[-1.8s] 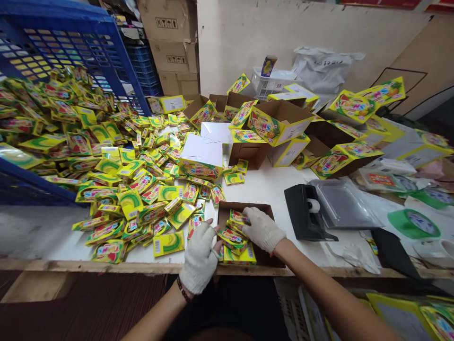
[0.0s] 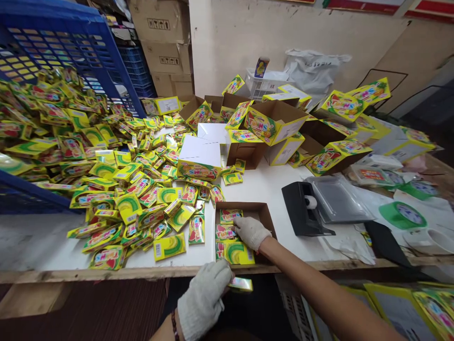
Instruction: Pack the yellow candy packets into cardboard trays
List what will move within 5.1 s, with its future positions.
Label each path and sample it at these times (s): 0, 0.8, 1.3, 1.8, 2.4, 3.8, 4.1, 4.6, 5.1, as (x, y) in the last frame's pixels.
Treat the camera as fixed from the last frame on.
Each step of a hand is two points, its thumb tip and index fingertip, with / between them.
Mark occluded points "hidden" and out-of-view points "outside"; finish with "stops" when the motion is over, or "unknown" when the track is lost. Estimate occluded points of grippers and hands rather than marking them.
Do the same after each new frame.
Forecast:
yellow candy packet: (241, 283) (240, 284) (209, 238) (241, 224) (224, 220) (225, 216) stops
yellow candy packet: (170, 246) (170, 246) (170, 246) (170, 246) (177, 241) (229, 253) stops
yellow candy packet: hidden hidden hidden hidden hidden (170, 202) (184, 210) (226, 210) (230, 224)
yellow candy packet: (181, 217) (181, 217) (181, 217) (181, 217) (181, 217) (181, 217) (181, 217) (186, 221) (229, 232)
left hand: (219, 283)/(236, 275) (222, 282)/(233, 275) (205, 243)/(206, 232) (216, 242)/(221, 228) (179, 247)/(179, 234) (171, 211)/(170, 207) (177, 212)/(176, 208) (187, 223)/(183, 216) (207, 214)/(212, 214)
right hand: (234, 226)/(235, 226) (247, 249)/(246, 240) (242, 243)/(240, 242) (245, 219)/(240, 217) (231, 223)/(223, 217) (236, 220)/(229, 216) (219, 214)/(212, 205) (233, 214)/(230, 213) (244, 225)/(231, 218)

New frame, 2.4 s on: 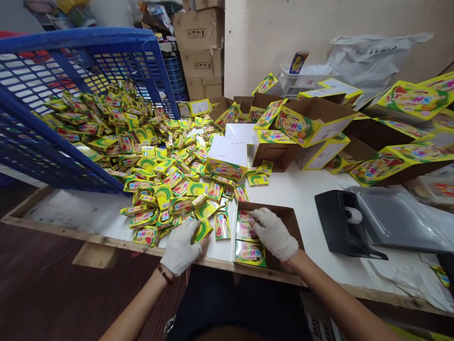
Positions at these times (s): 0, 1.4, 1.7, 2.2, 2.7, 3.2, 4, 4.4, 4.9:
yellow candy packet: (201, 230) (250, 251) stops
yellow candy packet: (222, 225) (222, 225) (222, 225) (222, 225) (222, 225) (222, 225) (222, 225) (214, 219) (249, 227)
yellow candy packet: hidden (197, 194) (210, 203) (250, 208) (253, 223) (283, 248) (279, 256) stops
yellow candy packet: (207, 209) (207, 209) (207, 209) (209, 214) (251, 230) (284, 257) hidden hidden hidden
left hand: (203, 236)/(203, 224) (197, 202)/(197, 199) (204, 204)/(202, 200) (211, 216)/(207, 208) (231, 209)/(236, 210) (248, 271)/(247, 265) (230, 233)/(229, 230) (219, 227)/(209, 208) (223, 204)/(220, 194)
right hand: (253, 222)/(246, 215) (258, 220)/(252, 216) (243, 211)/(236, 202) (257, 213)/(253, 212) (268, 226)/(254, 217) (294, 249)/(286, 245) unknown

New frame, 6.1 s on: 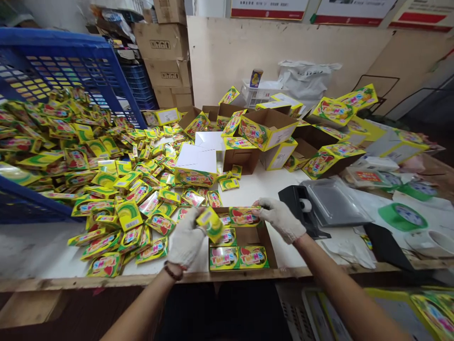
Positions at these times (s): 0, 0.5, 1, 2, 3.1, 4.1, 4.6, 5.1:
yellow candy packet: (245, 216) (250, 231) (247, 238) stops
yellow candy packet: (210, 224) (226, 221) (226, 222) (248, 208) (241, 222) (245, 224) (248, 225) (243, 218)
left hand: (213, 223)/(208, 210) (224, 226)/(214, 210) (223, 227)/(217, 215) (251, 209)/(247, 206) (232, 243)/(231, 226) (249, 232)/(256, 221) (243, 220)/(250, 217) (247, 237)/(236, 227)
right hand: (250, 211)/(250, 211) (256, 223)/(251, 219) (248, 232)/(245, 232) (256, 200)/(253, 191) (247, 220)/(242, 218) (261, 219)/(255, 208) (256, 217)/(251, 210) (263, 212)/(258, 211)

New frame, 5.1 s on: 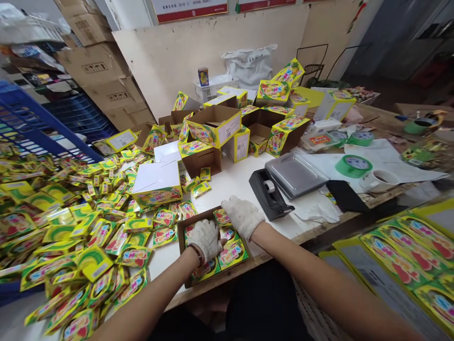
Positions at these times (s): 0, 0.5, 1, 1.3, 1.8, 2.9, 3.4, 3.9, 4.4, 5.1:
yellow candy packet: (187, 210) (187, 210) (187, 210) (187, 210) (187, 210) (181, 201) (215, 228) (216, 240) (217, 239) hidden
yellow candy packet: (165, 218) (165, 218) (165, 218) (165, 218) (165, 218) (149, 224) (184, 229) (193, 225) (213, 222) hidden
left hand: (226, 238)/(215, 232) (221, 242)/(215, 239) (212, 236)/(217, 228) (229, 237)/(231, 219) (235, 240)/(231, 223) (147, 222)/(150, 220) (177, 228)/(171, 219) (188, 225)/(178, 223) (199, 232)/(202, 225) (234, 240)/(230, 222)
right hand: (228, 210)/(226, 210) (220, 210)/(218, 210) (220, 214)/(221, 216) (231, 215)/(229, 210) (233, 220)/(230, 216) (184, 201)/(183, 194) (224, 221)/(221, 216) (222, 229)/(219, 229) (221, 211)/(219, 212) (227, 208)/(223, 207)

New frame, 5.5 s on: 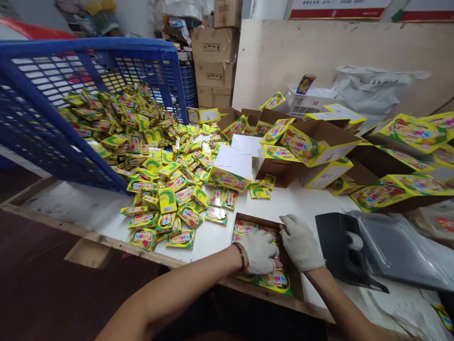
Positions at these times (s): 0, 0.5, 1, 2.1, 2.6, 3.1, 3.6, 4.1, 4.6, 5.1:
yellow candy packet: (217, 215) (209, 214) (206, 214) (195, 250) (198, 245) (261, 253) (244, 264) stops
yellow candy packet: (181, 239) (181, 239) (181, 239) (183, 238) (196, 230) (218, 227) (218, 227) (218, 227) (219, 221) (211, 225)
yellow candy packet: hidden hidden hidden hidden (173, 227) (173, 227) (173, 227) (173, 227) (173, 227) (189, 233)
left hand: (275, 260)/(270, 250) (193, 214)/(197, 217) (195, 213)/(194, 219) (180, 224)/(184, 220) (188, 226)/(188, 218) unknown
right hand: (282, 225)/(275, 218) (218, 225)/(214, 217) (208, 211)/(211, 210) (202, 253)/(200, 242) (200, 254)/(198, 237) (254, 257)/(247, 243) (254, 252)/(247, 243) (247, 256)/(240, 252) (241, 233)/(241, 219) (214, 224)/(210, 214)

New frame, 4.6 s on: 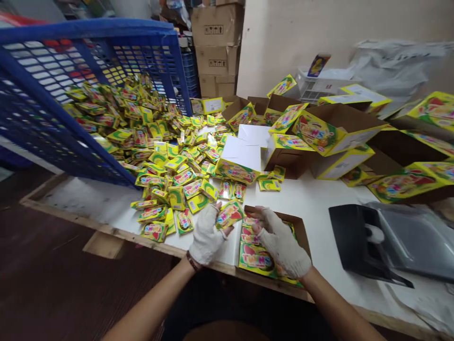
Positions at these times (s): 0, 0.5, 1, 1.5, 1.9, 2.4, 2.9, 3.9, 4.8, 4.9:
yellow candy packet: (229, 215) (220, 219) (196, 228) (196, 239) (203, 225) (217, 218) (252, 232) (269, 205) (254, 218) (254, 218)
yellow candy packet: (184, 221) (197, 226) (193, 226) (196, 242) (202, 229) (216, 222) (258, 261) (262, 263) (262, 262) (257, 261)
left hand: (231, 226)/(222, 204) (192, 235)/(195, 233) (182, 218)/(187, 219) (183, 209)/(176, 198) (186, 222)/(186, 212) (186, 221)/(191, 208) (242, 237)/(243, 224) (263, 239)/(259, 234) (261, 253)/(257, 239) (242, 236)/(240, 227)
right hand: (252, 227)/(251, 213) (224, 217)/(219, 208) (203, 229)/(195, 215) (200, 241)/(203, 231) (207, 235)/(207, 222) (217, 227)/(217, 211) (247, 222)/(250, 232) (274, 212)/(268, 200) (270, 218)/(265, 221) (270, 221)/(262, 219)

